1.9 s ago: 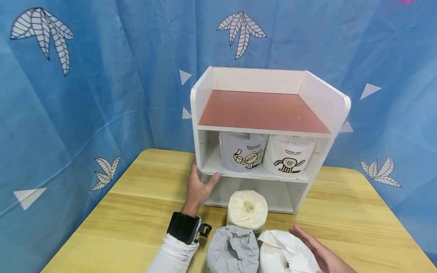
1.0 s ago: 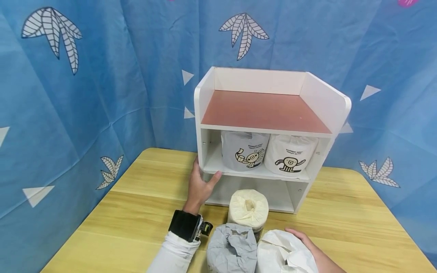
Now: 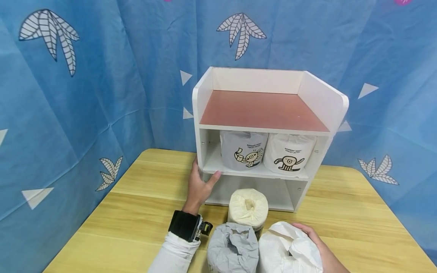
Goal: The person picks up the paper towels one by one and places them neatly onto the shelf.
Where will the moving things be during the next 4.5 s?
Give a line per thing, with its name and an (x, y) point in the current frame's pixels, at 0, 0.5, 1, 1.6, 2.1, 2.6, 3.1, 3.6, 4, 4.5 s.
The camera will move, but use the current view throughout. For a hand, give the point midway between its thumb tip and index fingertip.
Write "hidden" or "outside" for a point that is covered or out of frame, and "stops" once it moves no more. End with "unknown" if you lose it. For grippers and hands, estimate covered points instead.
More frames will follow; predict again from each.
large white wrapped paper roll: (290, 251) (291, 248) (294, 241) (296, 226) (300, 213) (305, 198) (312, 177) (320, 155) (324, 134) (326, 105)
right hand: (291, 243) (294, 242) (301, 236) (303, 216) (309, 203) (315, 189) (322, 169) (332, 144) (339, 121) (341, 91)

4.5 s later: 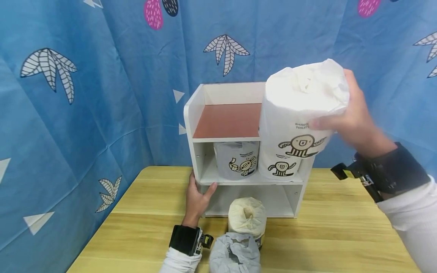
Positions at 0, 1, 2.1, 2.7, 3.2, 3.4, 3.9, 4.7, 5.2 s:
large white wrapped paper roll: (302, 109) (288, 96) (288, 102) stops
right hand: (314, 96) (293, 82) (292, 89) (285, 99) (289, 95) (291, 94) (289, 93) (292, 113) (292, 138)

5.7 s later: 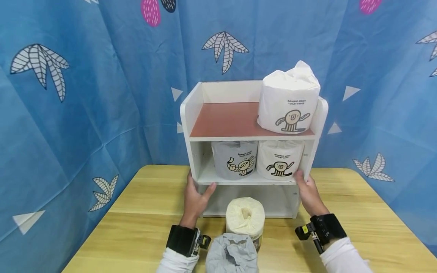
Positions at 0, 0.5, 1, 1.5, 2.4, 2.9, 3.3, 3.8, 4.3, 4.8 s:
cream wrapped paper roll: (244, 221) (244, 221) (244, 221) (244, 221) (245, 220) (248, 222) (247, 222) (253, 224) (251, 224) (246, 218)
left hand: (200, 174) (200, 174) (209, 185) (224, 202) (236, 211) (239, 215) (237, 214) (243, 220) (243, 223) (238, 218)
right hand: (292, 166) (286, 189) (287, 189) (286, 189) (286, 188) (289, 182) stops

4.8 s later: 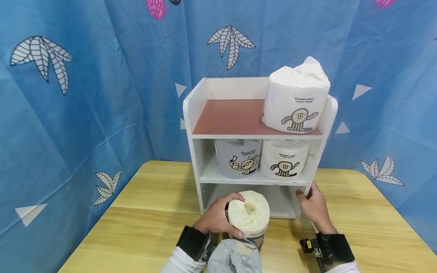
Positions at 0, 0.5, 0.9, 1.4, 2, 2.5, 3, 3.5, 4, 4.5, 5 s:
cream wrapped paper roll: (248, 218) (243, 211) (238, 206) (233, 203) (230, 201) (228, 197) (226, 188) (226, 180) (229, 169) (234, 151) (233, 133)
left hand: (239, 218) (235, 213) (229, 207) (221, 201) (219, 196) (215, 189) (212, 178) (211, 166) (213, 151) (215, 131) (213, 110)
right hand: (295, 184) (302, 182) stops

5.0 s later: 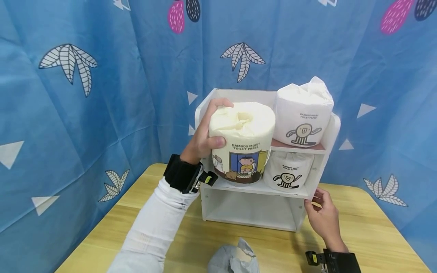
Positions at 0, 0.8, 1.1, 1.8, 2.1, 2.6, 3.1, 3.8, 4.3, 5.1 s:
cream wrapped paper roll: (242, 142) (248, 125) (249, 122) (251, 117) (251, 118) (252, 116) (254, 116) stops
left hand: (224, 120) (233, 102) (234, 100) (237, 97) (238, 97) (239, 96) (238, 93) (235, 92) (231, 104) (186, 167)

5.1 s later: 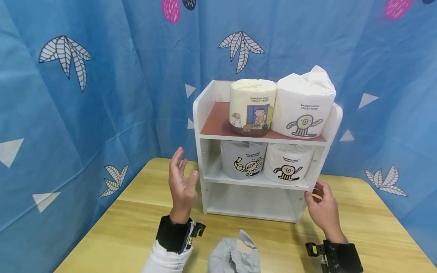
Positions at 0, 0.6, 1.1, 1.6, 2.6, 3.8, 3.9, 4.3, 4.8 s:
gray wrapped paper roll: (234, 258) (234, 258) (234, 258) (234, 258) (229, 259) (230, 256) (232, 254) (241, 247) (253, 228)
left hand: (184, 161) (193, 168) (198, 169) unknown
right hand: (306, 186) (305, 190) (264, 221) (236, 251) (227, 265) (230, 257) (233, 254) (244, 242) (255, 222)

